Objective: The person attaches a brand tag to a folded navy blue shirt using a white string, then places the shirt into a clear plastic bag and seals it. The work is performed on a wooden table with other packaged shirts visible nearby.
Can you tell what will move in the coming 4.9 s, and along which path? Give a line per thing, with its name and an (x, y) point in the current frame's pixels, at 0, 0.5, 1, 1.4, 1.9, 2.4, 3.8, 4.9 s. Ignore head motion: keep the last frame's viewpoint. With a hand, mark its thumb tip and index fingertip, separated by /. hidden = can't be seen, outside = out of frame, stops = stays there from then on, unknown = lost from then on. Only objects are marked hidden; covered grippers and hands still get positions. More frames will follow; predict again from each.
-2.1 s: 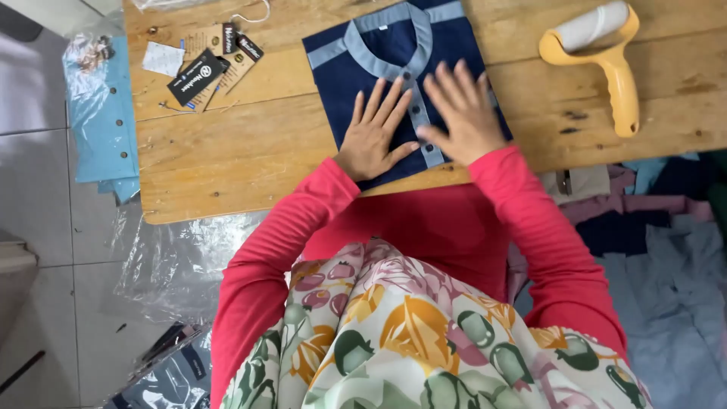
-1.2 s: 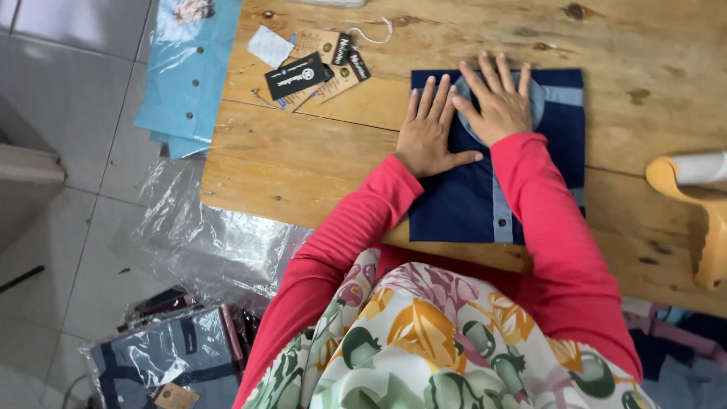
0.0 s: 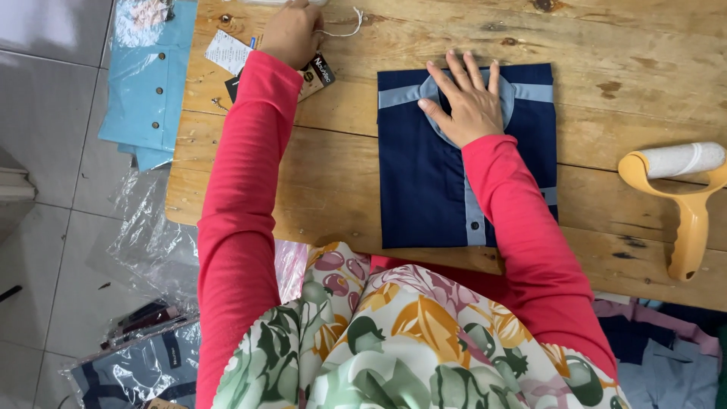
white string: (345, 31) (349, 32) (377, 81) (412, 143) (470, 135) (470, 123) (455, 118) (450, 118)
left hand: (319, 33)/(317, 31) (319, 40)/(321, 22) outside/(308, 10) (423, 110)/(419, 112) (458, 112)/(457, 113) (450, 112)/(448, 105) (449, 109)/(450, 112) (448, 111)/(446, 114)
right hand: (421, 100)/(428, 63) (420, 101)/(427, 64) (422, 100)/(430, 61) (462, 111)/(468, 74) (463, 111)/(462, 102) (475, 109)/(474, 101) (449, 113)/(449, 98) (452, 114)/(450, 109)

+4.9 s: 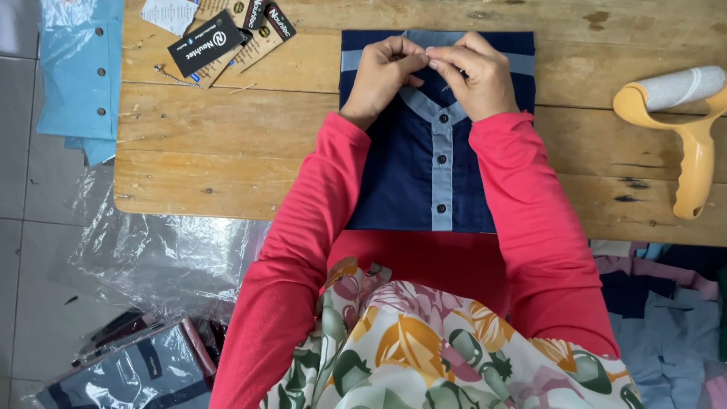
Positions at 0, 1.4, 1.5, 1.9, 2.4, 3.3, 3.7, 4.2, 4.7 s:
white string: (429, 57) (429, 58) (430, 59) (459, 69) (461, 68) (478, 143) (480, 135) (471, 128) (472, 144)
left hand: (426, 57)/(424, 61) (422, 57)/(421, 59) (423, 57)/(421, 58) (422, 66)/(430, 25) unknown
right hand: (432, 58)/(428, 51) (434, 50)/(431, 53) (435, 49)/(433, 53) (464, 44)/(465, 46) (465, 46)/(465, 52) (464, 131)/(464, 131) (463, 126)/(462, 126) stops

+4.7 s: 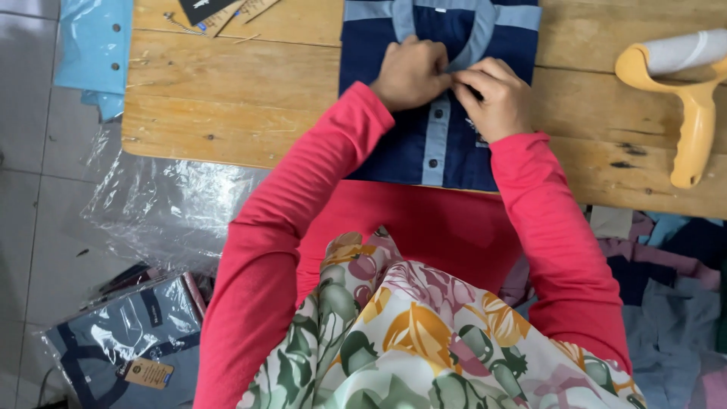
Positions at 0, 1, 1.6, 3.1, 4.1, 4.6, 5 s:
white string: (466, 100) (490, 101) (487, 99) (478, 99) (461, 98) stops
folded navy blue shirt: (437, 86) (459, 93) (455, 93) (440, 92) stops
small wooden toothpick: (247, 39) hidden hidden (416, 45) (449, 80) stops
left hand: (447, 77)/(441, 73) (460, 89)/(460, 85) (458, 87)/(456, 84) (451, 84)/(448, 67) (441, 83)/(438, 79) (439, 88)/(440, 80) (440, 81)/(438, 79)
right hand: (456, 78)/(455, 78) (262, 48)/(262, 49) (267, 47)/(274, 58) (434, 49)/(425, 45) (457, 82)/(456, 83) stops

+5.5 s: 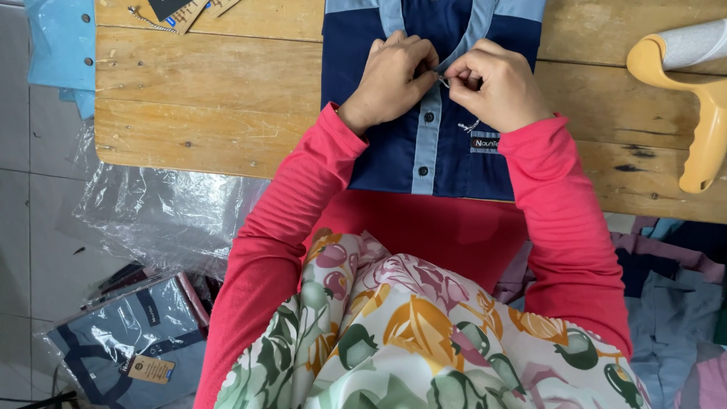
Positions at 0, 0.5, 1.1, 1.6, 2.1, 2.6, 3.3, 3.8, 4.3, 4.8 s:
left hand: (433, 74)/(431, 72) (429, 80)/(437, 72) (431, 82)/(435, 75) (432, 76)/(430, 75) (431, 75)/(429, 75) (431, 77)/(429, 74) (423, 81)/(436, 75) (417, 77)/(438, 72) (427, 73)/(436, 69) (428, 69)/(433, 71)

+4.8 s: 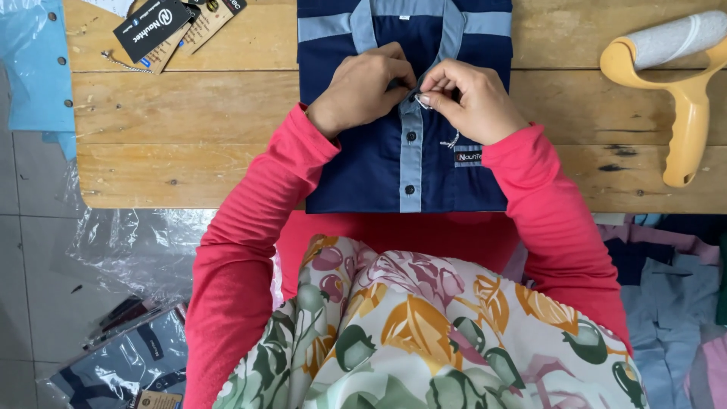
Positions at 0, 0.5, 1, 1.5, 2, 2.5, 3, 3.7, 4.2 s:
white string: (432, 107) (447, 115) (432, 108) (445, 114) (433, 108) (428, 110) (441, 118) (430, 113) (419, 91)
left hand: (406, 88)/(411, 90) (402, 87)/(408, 88) (405, 89)/(412, 90) (406, 84)/(408, 89) (404, 88)/(410, 90) (408, 91)/(411, 92) (405, 84)/(406, 90) (407, 92)/(415, 90) (359, 73)/(358, 57)
right hand: (422, 97)/(425, 92) (432, 101)/(429, 93) (428, 95)/(429, 96) (434, 100)/(435, 93) (431, 98)/(429, 98) (421, 100)/(422, 98) (443, 104)/(431, 107) (432, 115)/(433, 114) (439, 101)/(442, 100)

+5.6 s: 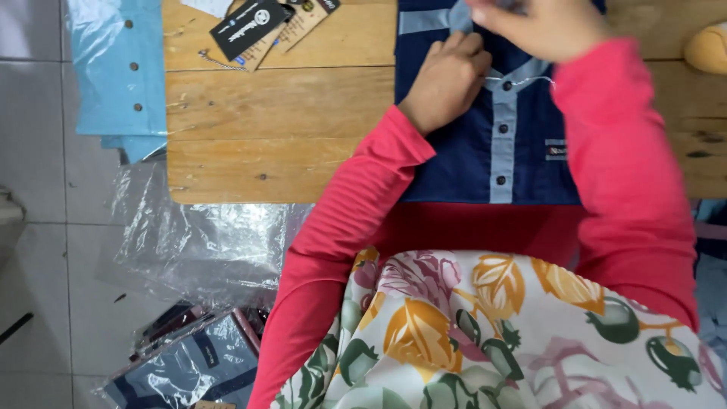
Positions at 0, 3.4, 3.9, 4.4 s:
white string: (520, 82) (482, 85) (479, 91) (480, 91)

